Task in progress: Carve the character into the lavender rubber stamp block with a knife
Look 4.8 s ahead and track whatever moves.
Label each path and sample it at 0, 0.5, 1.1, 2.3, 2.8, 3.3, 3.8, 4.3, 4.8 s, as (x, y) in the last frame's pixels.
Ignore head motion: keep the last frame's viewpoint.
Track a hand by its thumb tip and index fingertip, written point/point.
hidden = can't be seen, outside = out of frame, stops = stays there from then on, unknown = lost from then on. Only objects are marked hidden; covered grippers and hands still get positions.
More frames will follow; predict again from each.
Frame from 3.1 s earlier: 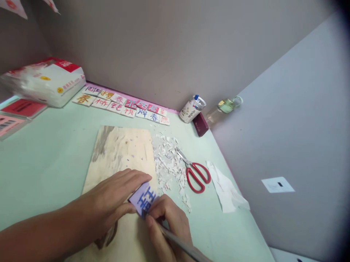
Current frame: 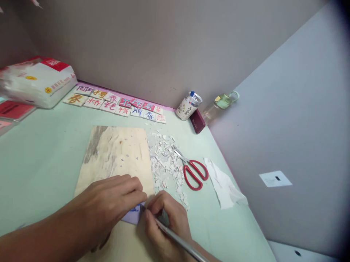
silver craft knife: (175, 237) (177, 237) (179, 214) (179, 224) (179, 228) (179, 227) (179, 221) (181, 220) (181, 228)
left hand: (127, 209)/(138, 212) (129, 203)/(130, 218) (139, 194)/(139, 201) (119, 212)/(138, 202) (125, 210)/(138, 200) (122, 209)/(138, 199) (119, 212)/(139, 200) (121, 214)/(137, 204) (124, 216)/(136, 206)
right hand: (150, 210)/(154, 222) (150, 210)/(155, 221) (146, 209)/(155, 214) (152, 209)/(153, 215) (153, 210)/(153, 215) (154, 212)/(153, 219) (152, 209)/(157, 216) (154, 208)/(160, 216) (152, 208)/(159, 220)

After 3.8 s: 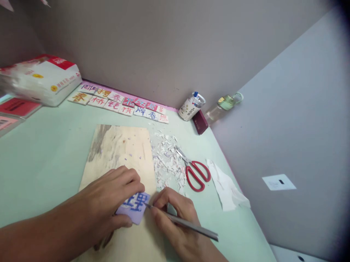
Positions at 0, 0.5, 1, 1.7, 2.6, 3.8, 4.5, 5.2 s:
silver craft knife: (182, 222) (185, 221) (184, 229) (180, 235) (146, 215) (189, 233) (184, 223) (184, 222)
left hand: (122, 211)/(142, 199) (124, 213)/(140, 204) (126, 215)/(139, 205) (129, 215)/(140, 206) (128, 212)/(140, 204) (124, 214)/(142, 203) (125, 218)/(142, 204) (125, 219)/(143, 205)
right hand: (155, 209)/(160, 217) (157, 208)/(163, 217) (155, 208)/(162, 221) (153, 210)/(159, 223) (146, 229)/(145, 237) (157, 214)/(161, 226) (156, 214)/(158, 222) (156, 214)/(160, 220)

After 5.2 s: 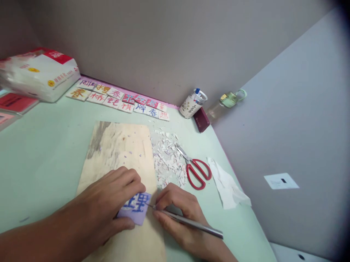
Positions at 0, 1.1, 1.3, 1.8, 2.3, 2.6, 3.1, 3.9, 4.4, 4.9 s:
lavender rubber stamp block: (135, 207) (134, 208) (135, 208) (134, 209) (134, 209) (135, 209) (134, 209) (135, 214) (135, 214) (139, 214)
silver craft knife: (185, 221) (180, 205) (180, 205) (181, 209) (183, 216) (181, 236) (144, 220) (184, 233) (183, 234) (183, 238)
left hand: (125, 216)/(143, 203) (125, 219)/(143, 204) (124, 215)/(143, 204) (123, 215)/(142, 204) (124, 217)/(141, 205) (127, 215)/(138, 207) (129, 214)/(134, 210) (115, 217)/(139, 203) (117, 217)/(139, 204) (116, 223)/(138, 208)
right hand: (156, 212)/(160, 219) (152, 207)/(161, 209) (153, 207)/(160, 209) (154, 208)/(162, 211) (154, 208)/(164, 216) (152, 212)/(157, 226) (147, 221)/(143, 241) (153, 211)/(158, 222) stops

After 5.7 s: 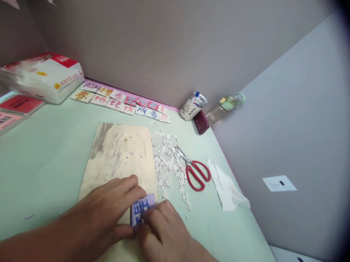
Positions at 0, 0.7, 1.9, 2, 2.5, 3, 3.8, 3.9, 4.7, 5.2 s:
silver craft knife: (142, 221) (168, 238) (168, 236) (168, 236) (163, 245) (174, 240) (182, 224) (182, 224) (182, 219) (195, 207)
left hand: (125, 220)/(137, 213) (122, 222)/(140, 209) (123, 224)/(136, 210) (123, 223)/(136, 209) (120, 220)/(138, 204) (122, 221)/(138, 205) (120, 221)/(140, 203) (121, 220)/(140, 203) (135, 198)/(143, 210) (127, 201)/(142, 211)
right hand: (146, 224)/(141, 237) (152, 218)/(153, 232) (154, 217)/(153, 230) (153, 216)/(153, 230) (150, 225)/(149, 237) (151, 224)/(152, 237) (154, 212)/(160, 220) (154, 212)/(161, 220) (154, 209)/(161, 216) (165, 202)/(171, 208)

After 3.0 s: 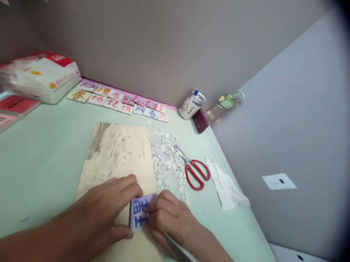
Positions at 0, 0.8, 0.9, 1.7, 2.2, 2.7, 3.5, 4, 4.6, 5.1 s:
lavender rubber stamp block: (141, 212) (141, 212) (140, 212) (141, 216) (143, 214) (149, 214) (143, 214) stops
silver craft knife: (172, 241) (180, 225) (180, 224) (181, 219) (193, 207) (197, 206) (172, 224) stops
left hand: (120, 222)/(136, 205) (118, 222)/(138, 203) (119, 220)/(138, 204) (133, 198)/(141, 210) (124, 201)/(140, 211) (125, 203)/(143, 205) (133, 195)/(130, 204) (138, 195)/(132, 206) (130, 198)/(140, 195) (131, 207)/(133, 204)
right hand: (148, 225)/(150, 237) (152, 212)/(158, 221) (152, 212)/(158, 220) (152, 209)/(159, 216) (163, 202)/(169, 208) (169, 194)/(160, 195) (144, 229)/(150, 202) (144, 229)/(149, 203) (143, 225)/(150, 209) (143, 227)/(150, 205)

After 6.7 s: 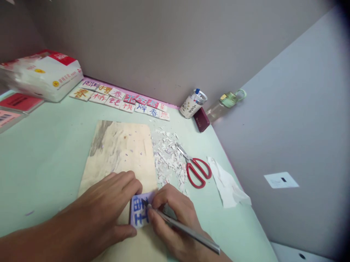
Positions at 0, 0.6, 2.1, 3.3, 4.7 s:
lavender rubber stamp block: (142, 210) (141, 209) (141, 209) (142, 208) (138, 218)
silver craft knife: (184, 228) (181, 235) (175, 242) (156, 242) (173, 196)
left hand: (124, 221)/(134, 207) (125, 219)/(134, 207) (131, 217)/(136, 204) (131, 215)/(135, 207) (113, 224)/(140, 205)
right hand: (153, 211)/(156, 217) (152, 215)/(152, 220) (149, 217)/(152, 228) (147, 223)/(146, 237) (150, 204)/(156, 203)

